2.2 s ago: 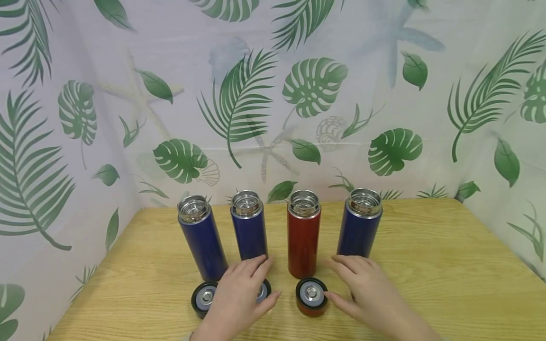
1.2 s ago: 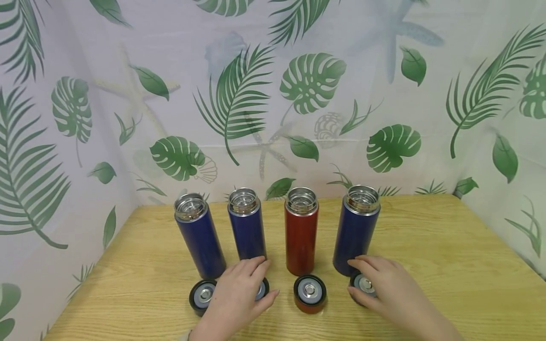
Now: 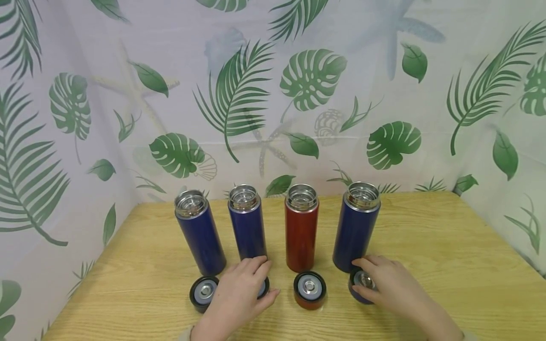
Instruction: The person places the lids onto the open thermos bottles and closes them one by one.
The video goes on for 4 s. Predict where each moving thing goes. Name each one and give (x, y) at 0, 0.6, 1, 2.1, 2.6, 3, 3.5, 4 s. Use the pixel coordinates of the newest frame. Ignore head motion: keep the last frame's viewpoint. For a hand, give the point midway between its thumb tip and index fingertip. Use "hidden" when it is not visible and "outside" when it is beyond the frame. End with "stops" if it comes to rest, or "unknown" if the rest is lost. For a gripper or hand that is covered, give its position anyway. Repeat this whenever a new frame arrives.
blue thermos lid: (363, 285) (363, 285) (363, 285) (364, 284) (370, 283) (378, 277) (386, 268) (388, 258)
left hand: (284, 267) (284, 267) (284, 268) (285, 270) (291, 271) (299, 272) (311, 265) (324, 253)
right hand: (354, 267) (357, 269) (358, 272) (358, 276) (365, 273) (371, 268) (381, 259) (384, 249)

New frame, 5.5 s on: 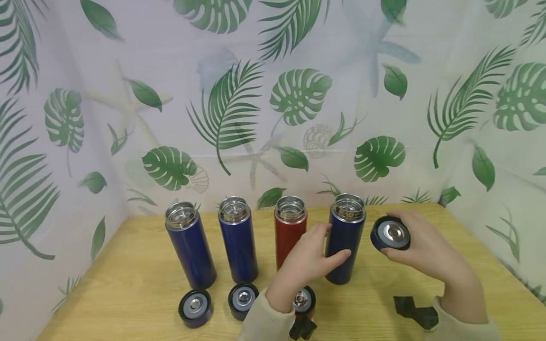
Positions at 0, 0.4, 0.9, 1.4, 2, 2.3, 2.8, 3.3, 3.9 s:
blue thermos lid: (391, 235) (397, 224) (398, 213) (392, 212) (391, 212) (393, 209) stops
blue thermos bottle: (344, 239) (344, 239) (344, 238) (344, 238) (344, 241) (344, 248) (347, 259) stops
left hand: (343, 231) (342, 228) (343, 228) (345, 230) (347, 233) (347, 240) (349, 249) (350, 243) (350, 242)
right hand: (384, 225) (388, 214) (393, 206) (388, 208) (386, 207) (392, 207) (390, 206) (387, 205) (393, 208)

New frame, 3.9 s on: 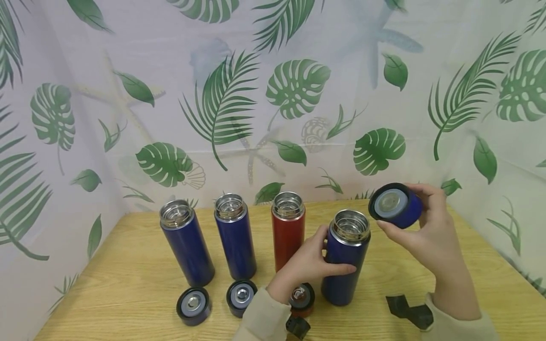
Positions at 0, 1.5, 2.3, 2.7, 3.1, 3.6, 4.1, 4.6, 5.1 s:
blue thermos lid: (395, 206) (393, 204) (390, 205) (385, 208) (372, 214) (360, 220) (355, 223) (355, 227) (354, 228)
right hand: (393, 204) (388, 198) (386, 199) (380, 202) (369, 212) (358, 218) (353, 221) stops

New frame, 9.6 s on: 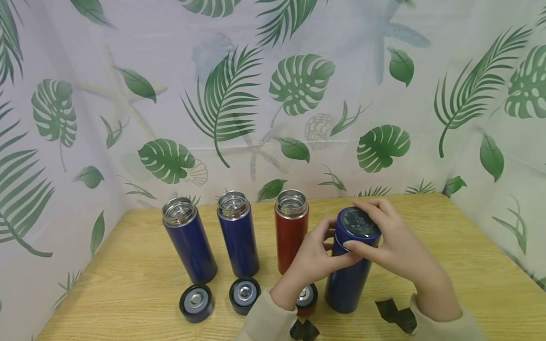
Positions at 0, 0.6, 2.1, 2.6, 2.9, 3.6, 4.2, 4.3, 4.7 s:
right hand: (351, 217) (356, 215) (355, 215) (356, 210) (361, 211) (360, 210) (354, 217) stops

